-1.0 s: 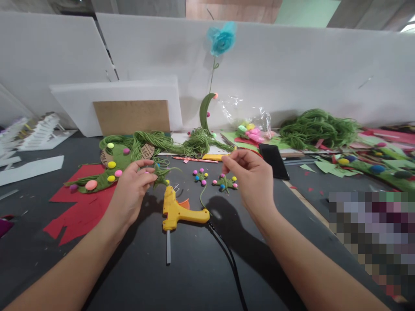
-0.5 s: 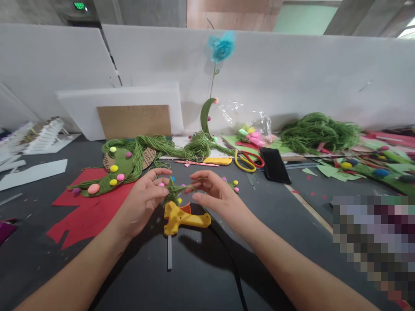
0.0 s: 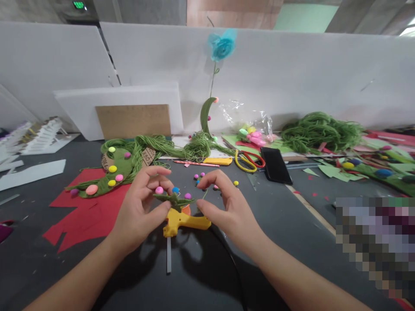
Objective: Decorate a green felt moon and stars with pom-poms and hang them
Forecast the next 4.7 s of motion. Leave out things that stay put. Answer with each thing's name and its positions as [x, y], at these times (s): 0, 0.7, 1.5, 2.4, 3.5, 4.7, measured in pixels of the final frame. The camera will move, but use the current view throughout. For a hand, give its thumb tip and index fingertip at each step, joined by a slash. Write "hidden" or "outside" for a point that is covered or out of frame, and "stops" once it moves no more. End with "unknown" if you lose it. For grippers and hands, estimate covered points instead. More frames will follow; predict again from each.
right hand: [202, 200]/[202, 190] [200, 202]/[197, 202] [201, 202]/[200, 207] [200, 201]/[200, 208] [205, 193]/[200, 198] [200, 200]/[191, 198]

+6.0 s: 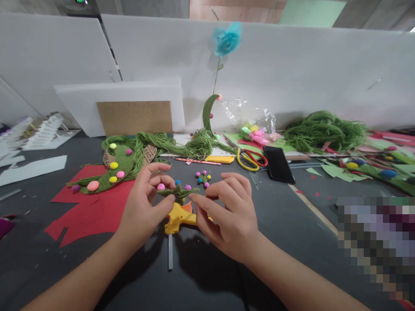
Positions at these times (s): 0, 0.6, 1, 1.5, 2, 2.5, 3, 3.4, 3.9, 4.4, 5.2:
green star with pink, blue, purple and yellow pom-poms: [178, 193] [179, 194] [179, 193] [179, 193] [178, 190] [179, 189] [165, 168] [167, 150] [175, 171] [174, 177] [169, 176]
yellow hot glue gun: [180, 217] [180, 217] [180, 217] [180, 217] [180, 217] [180, 217] [180, 217] [180, 217] [180, 217] [180, 217] [200, 242]
left hand: [174, 195]/[169, 170] [175, 194]/[169, 169] [175, 195]/[169, 171] [175, 195]/[169, 171] [174, 191]/[168, 171] [175, 190]/[169, 172] [164, 172]/[162, 163] [172, 154]/[168, 136] [170, 176]/[181, 165] [165, 176]/[177, 167] [164, 176]/[168, 175]
right hand: [199, 201]/[193, 203] [196, 203]/[191, 201] [196, 202]/[189, 200] [195, 205]/[188, 203] [205, 197]/[205, 206] [205, 188]/[198, 191] [209, 184]/[202, 179] [220, 176]/[213, 171] [222, 175]/[215, 170] [224, 171]/[217, 168] [229, 243]/[205, 237]

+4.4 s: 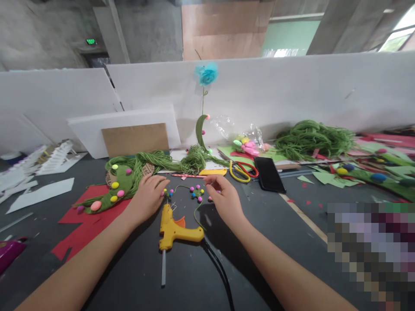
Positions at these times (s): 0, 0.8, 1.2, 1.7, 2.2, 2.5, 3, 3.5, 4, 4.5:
green star with purple, yellow and blue pom-poms: [196, 193] [196, 193] [196, 193] [196, 193] [196, 193] [193, 190] [190, 195] [162, 198] [159, 201] [154, 198]
yellow hot glue gun: [174, 231] [190, 256] [193, 259] [196, 261] stops
short green yarn strand: [195, 213] [195, 213] [195, 213] [195, 213] [195, 213] [195, 213] [194, 219] [170, 223] [175, 217] [184, 205]
left hand: [159, 193]/[170, 184] [159, 193]/[163, 191] [151, 186]/[158, 181] [165, 193]/[165, 190] [165, 198]/[169, 203] [162, 198]/[166, 205] [165, 200]/[168, 205] [164, 198]/[166, 198] [159, 200]/[158, 195] [154, 196]/[153, 193]
right hand: [209, 186]/[204, 183] [216, 255]/[193, 250] [218, 269]/[196, 251] [193, 203]/[195, 212] [202, 188]/[200, 187] [197, 202]/[189, 184] [196, 206]/[187, 185] [165, 206]/[165, 189] [166, 214]/[167, 201] [184, 187]/[181, 189]

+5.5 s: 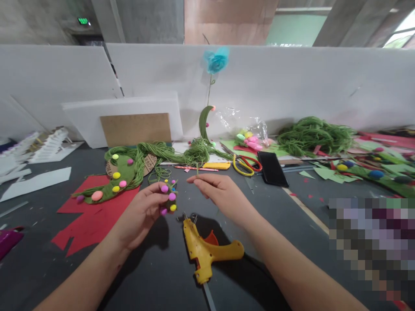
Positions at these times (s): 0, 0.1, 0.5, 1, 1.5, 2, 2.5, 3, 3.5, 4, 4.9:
green star with purple, yellow and blue pom-poms: [168, 200] [171, 200] [176, 203] [174, 201] [173, 200] [198, 169] [178, 202] [178, 200] [178, 200] [181, 203] [180, 203]
short green yarn strand: [197, 173] [194, 181] [188, 202] [187, 198] [191, 197] [195, 197] [199, 197] [195, 196] [191, 200] hidden hidden
left hand: [173, 195]/[168, 193] [175, 195]/[171, 194] [170, 205]/[177, 202] [173, 201]/[176, 201] [174, 208]/[181, 194] [166, 187]/[167, 200] [171, 200]/[177, 192] [180, 202]/[179, 200] [181, 204]/[179, 201] [184, 205]/[185, 206] [183, 207]/[183, 205]
right hand: [197, 181]/[187, 184] [199, 184]/[188, 180] [185, 194]/[191, 208] [184, 202]/[183, 203] [184, 203]/[185, 203] [209, 177]/[207, 170] [193, 198]/[186, 196] [201, 190]/[198, 197] [196, 200]/[189, 202] [193, 199]/[189, 203] [190, 203]/[185, 206]

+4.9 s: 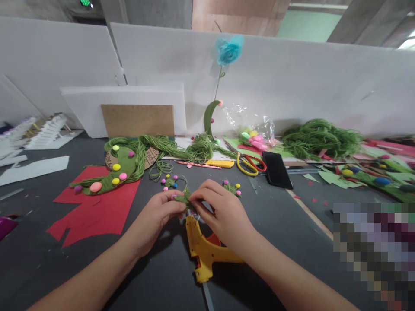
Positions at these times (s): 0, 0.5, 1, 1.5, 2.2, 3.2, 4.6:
green star with purple, yellow and blue pom-poms: [185, 200] [184, 202] [184, 196] [187, 200] [187, 203] [186, 201] [176, 190]
short green yarn strand: hidden hidden [199, 193] [205, 196] hidden hidden [190, 204]
left hand: [188, 204]/[188, 202] [189, 198]/[190, 202] [183, 197]/[182, 194] [187, 200]/[185, 199] [187, 201]/[183, 200] [187, 206]/[185, 205] [174, 190]/[170, 189]
right hand: [195, 200]/[189, 203] [195, 200]/[190, 204] [204, 191]/[201, 195] [201, 198]/[200, 197] [199, 200]/[192, 198] [195, 203]/[194, 202] [218, 263]/[207, 242]

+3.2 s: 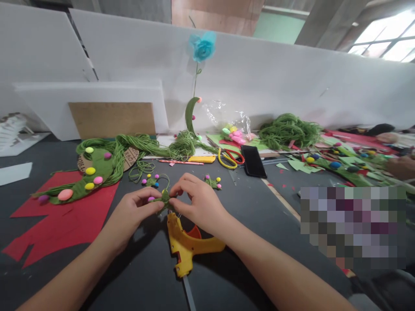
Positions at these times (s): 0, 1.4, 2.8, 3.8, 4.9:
green star with purple, yellow and blue pom-poms: [164, 199] [154, 189] [150, 182] stops
yellow hot glue gun: [185, 244] [182, 245] hidden [187, 197] [188, 195]
short green yarn strand: hidden [169, 201] [158, 199] stops
left hand: [165, 203]/[163, 203] [152, 189]/[148, 188] [150, 185]/[145, 185] stops
right hand: [174, 199]/[171, 199] [198, 254]/[188, 236] unknown

